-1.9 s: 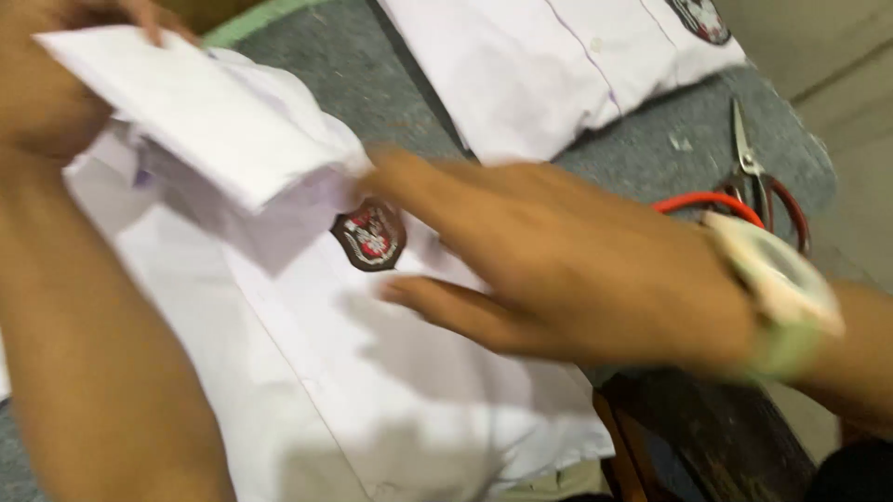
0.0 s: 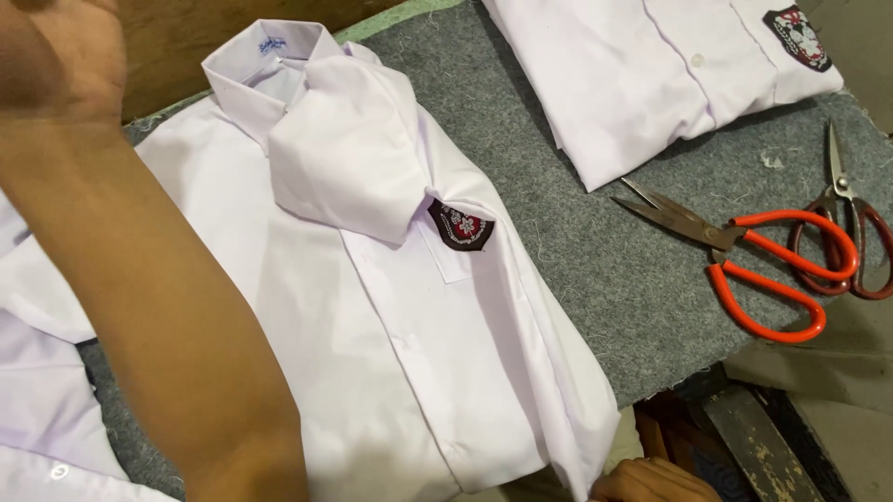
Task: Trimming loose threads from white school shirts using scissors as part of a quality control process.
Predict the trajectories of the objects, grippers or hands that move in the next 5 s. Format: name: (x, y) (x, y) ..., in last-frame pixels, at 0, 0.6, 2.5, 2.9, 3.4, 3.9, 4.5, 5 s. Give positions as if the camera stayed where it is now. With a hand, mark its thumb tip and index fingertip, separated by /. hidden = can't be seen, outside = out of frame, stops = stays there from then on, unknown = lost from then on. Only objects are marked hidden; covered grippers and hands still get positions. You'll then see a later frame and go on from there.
white short-sleeved school shirt: (377, 293) (377, 284) (382, 281) (377, 287) (366, 289) (397, 293) (366, 278) (356, 279)
left hand: (286, 73)/(289, 25) (514, 239)/(502, 205) outside outside (582, 140)/(562, 44) outside (526, 466)/(536, 463) unknown
right hand: (616, 487)/outside (612, 455)/(618, 468) unknown

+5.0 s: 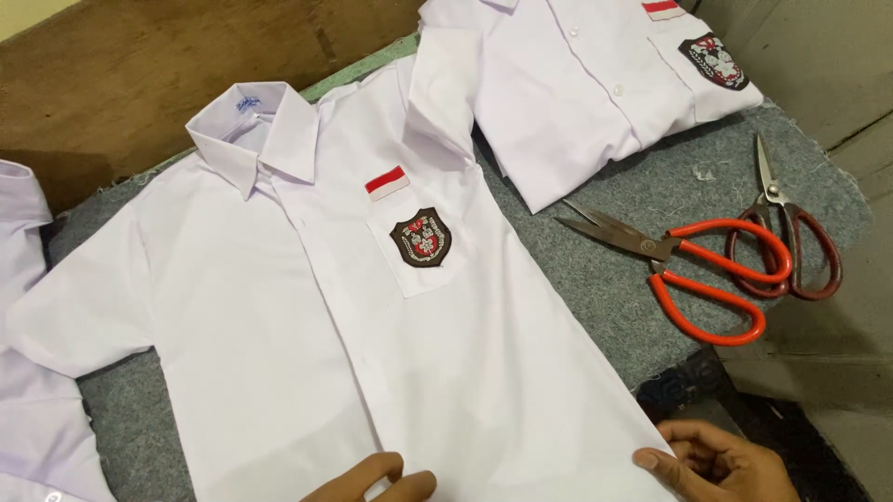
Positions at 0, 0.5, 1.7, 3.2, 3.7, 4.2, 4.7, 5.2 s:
white short-sleeved school shirt: (338, 307) (344, 313) (342, 307) (340, 310) (340, 314) (347, 311) (351, 312) (356, 301)
right hand: (638, 457)/(646, 439) (632, 457)/(648, 463) (622, 448)/(613, 448) (510, 41)/(530, 9) (515, 72)/(520, 65) (538, 95)/(556, 98) (424, 127)/(414, 88) (379, 203)/(390, 144)

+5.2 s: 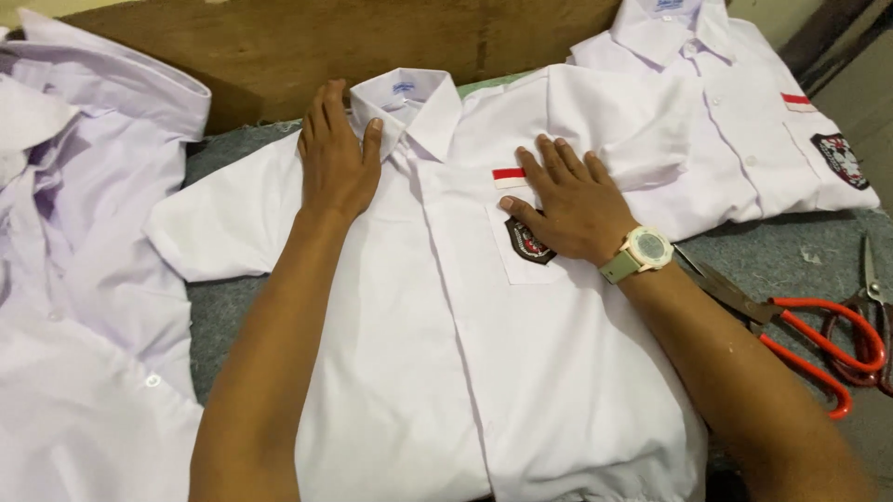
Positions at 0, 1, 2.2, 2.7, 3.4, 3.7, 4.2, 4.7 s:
left hand: (375, 123)/(339, 84) (460, 254)/(447, 221) unknown
right hand: (505, 202)/(520, 153) (418, 138)/(418, 123) (428, 109)/(427, 87) (495, 101)/(497, 93) (476, 71)/(475, 68) (420, 142)/(411, 121) (416, 140)/(414, 113) (422, 134)/(426, 123)

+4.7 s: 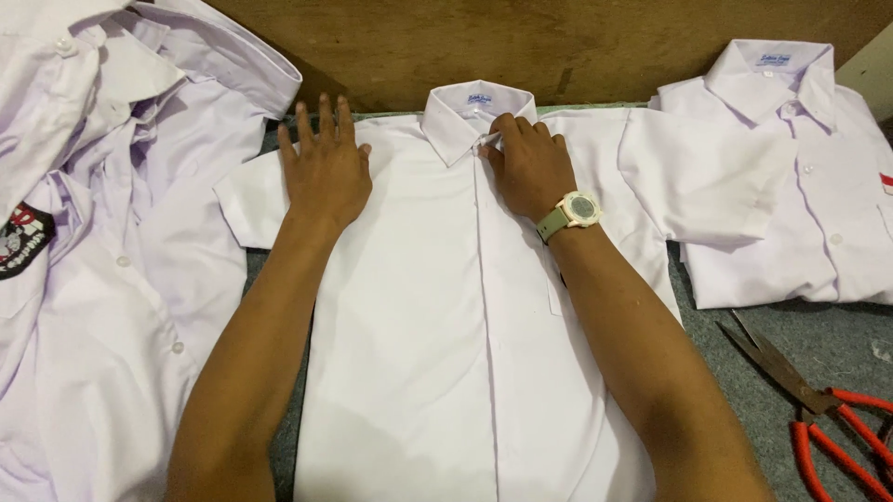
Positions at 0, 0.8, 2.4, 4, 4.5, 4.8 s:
white short-sleeved school shirt: (484, 300) (486, 296) (488, 285) (484, 282) (484, 290) (486, 289)
left hand: (378, 152)/(354, 113) (414, 183)/(411, 131) (556, 488)/(582, 443) (581, 447)/(605, 437) (465, 213)/(473, 201) (471, 212)/(475, 203)
right hand: (491, 150)/(498, 140) (494, 149)/(497, 136) (519, 141)/(504, 117) (520, 139)/(521, 109) (488, 201)/(505, 218) (487, 205)/(498, 217)

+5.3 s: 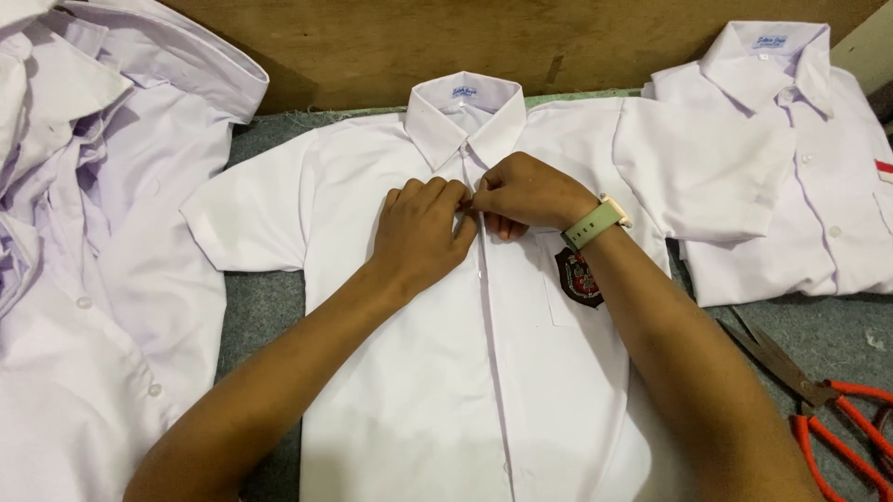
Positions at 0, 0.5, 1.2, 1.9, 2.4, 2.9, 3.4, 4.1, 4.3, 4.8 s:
white short-sleeved school shirt: (486, 300) (486, 296) (480, 279) (484, 280) (485, 279) (485, 278) (482, 291) (484, 276) stops
left hand: (465, 219)/(461, 208) (465, 220)/(467, 209) (463, 217)/(468, 205) (467, 213)/(469, 207) (474, 216)/(475, 206) (489, 222)/(472, 208) (469, 216)/(474, 209) (463, 216)/(472, 206) (467, 212)/(467, 200) (465, 203)/(471, 205)
right hand: (471, 206)/(482, 222) (470, 203)/(488, 221) (470, 201)/(487, 219) (478, 200)/(488, 218) (487, 196)/(488, 219) (503, 190)/(489, 202) (579, 272)/(563, 272) (477, 207)/(490, 223) (478, 204)/(492, 226) (480, 201)/(488, 219)

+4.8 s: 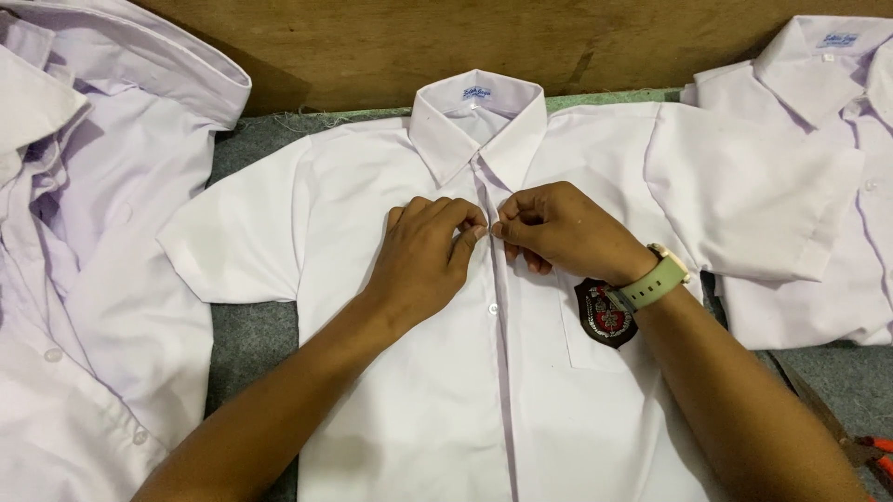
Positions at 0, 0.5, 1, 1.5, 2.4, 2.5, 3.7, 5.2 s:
left hand: (474, 231)/(480, 231) (476, 243)/(481, 233) (473, 236)/(480, 231) (469, 234)/(478, 232) (472, 228)/(481, 226) (473, 225)/(482, 224) (473, 228)/(477, 219) (600, 491)/(650, 443)
right hand: (491, 227)/(500, 245) (495, 232)/(494, 241) (500, 233)/(495, 229) (503, 236)/(497, 233) (498, 243)/(499, 232) (498, 243)/(499, 229) (500, 242)/(493, 232) (434, 135)/(474, 130)

